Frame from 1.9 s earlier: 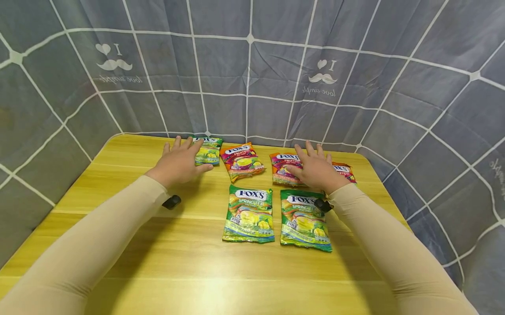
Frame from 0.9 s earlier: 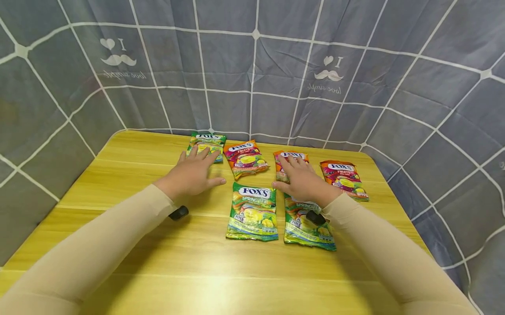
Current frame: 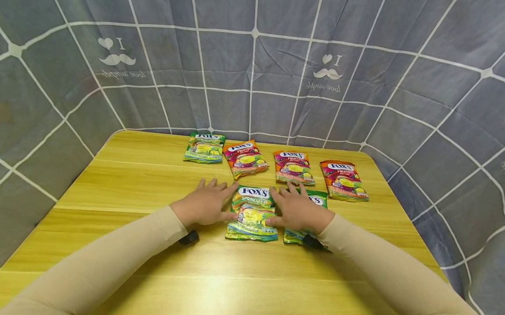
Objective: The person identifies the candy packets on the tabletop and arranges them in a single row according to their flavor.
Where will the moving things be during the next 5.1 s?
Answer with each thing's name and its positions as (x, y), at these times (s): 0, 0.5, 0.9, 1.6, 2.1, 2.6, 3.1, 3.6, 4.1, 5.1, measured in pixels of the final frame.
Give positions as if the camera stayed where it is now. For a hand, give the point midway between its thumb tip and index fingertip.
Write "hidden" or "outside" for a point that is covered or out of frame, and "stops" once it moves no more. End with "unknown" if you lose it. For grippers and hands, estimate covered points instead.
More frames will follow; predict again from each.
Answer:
green Fox's candy packet: (252, 213) (253, 212) (252, 212) (252, 212) (241, 207) (204, 191) (163, 184) (141, 191) (135, 190) (133, 191)
left hand: (236, 201) (238, 210) unknown
right hand: (264, 205) (263, 210) (263, 211) (262, 212) (253, 210) (218, 193) (177, 186) (151, 191) (144, 190) (141, 190)

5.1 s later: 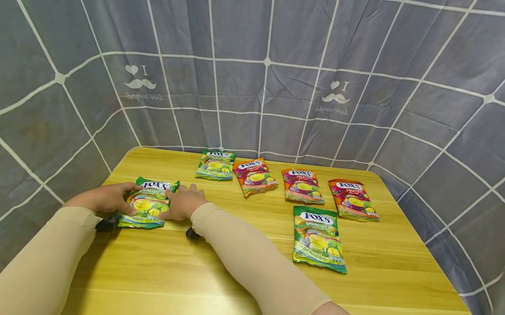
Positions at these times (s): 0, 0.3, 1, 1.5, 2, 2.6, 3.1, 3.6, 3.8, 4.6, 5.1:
green Fox's candy packet: (318, 238) (318, 238) (318, 238) (318, 238) (318, 238) (318, 238) (318, 238) (327, 236) stops
left hand: (135, 201) (135, 201) (135, 201) (136, 201) (145, 190) (235, 187) (285, 210) (305, 223) (306, 226) (306, 229) unknown
right hand: (156, 204) (157, 204) (157, 203) (157, 203) (176, 193) (262, 194) (304, 215) (328, 235) stops

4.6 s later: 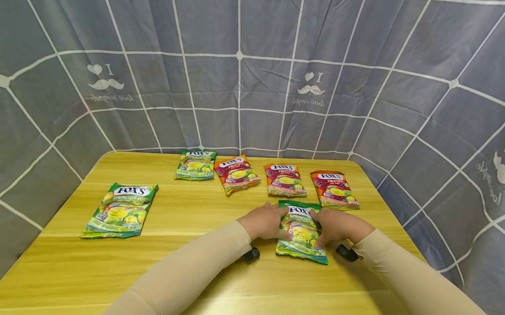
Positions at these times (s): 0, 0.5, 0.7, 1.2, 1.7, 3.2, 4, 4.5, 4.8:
green Fox's candy packet: (301, 232) (301, 232) (301, 231) (301, 232) (301, 232) (218, 208) (180, 210) (176, 212) (176, 211)
right hand: (309, 230) (310, 230) (310, 230) (309, 230) (309, 229) (231, 202) (195, 205) (191, 209) (190, 210)

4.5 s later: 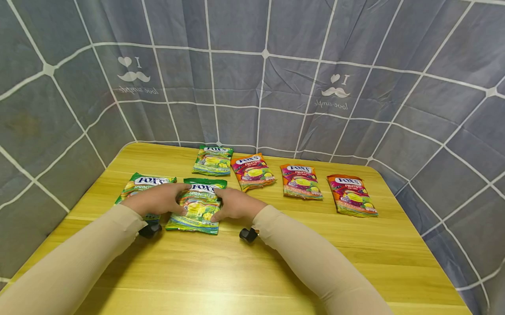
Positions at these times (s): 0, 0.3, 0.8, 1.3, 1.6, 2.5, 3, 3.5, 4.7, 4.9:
left hand: (188, 199) (186, 201) (186, 203) (186, 203) (186, 203) (186, 203) (185, 202) (185, 202) (192, 172) (194, 164)
right hand: (208, 204) (207, 205) (208, 204) (208, 205) (208, 205) (208, 204) (208, 204) (208, 204) (217, 177) (220, 167)

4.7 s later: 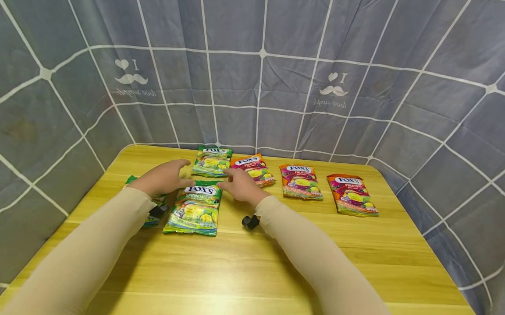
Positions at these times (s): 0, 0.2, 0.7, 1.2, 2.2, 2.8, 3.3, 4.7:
green Fox's candy packet: (212, 162) (212, 162) (213, 161) (213, 162) (214, 161) (215, 158) (221, 159) (242, 192)
left hand: (191, 173) (193, 165) (199, 162) (201, 164) (202, 160) (205, 153) (209, 154) (231, 186)
right hand: (216, 178) (219, 168) unknown

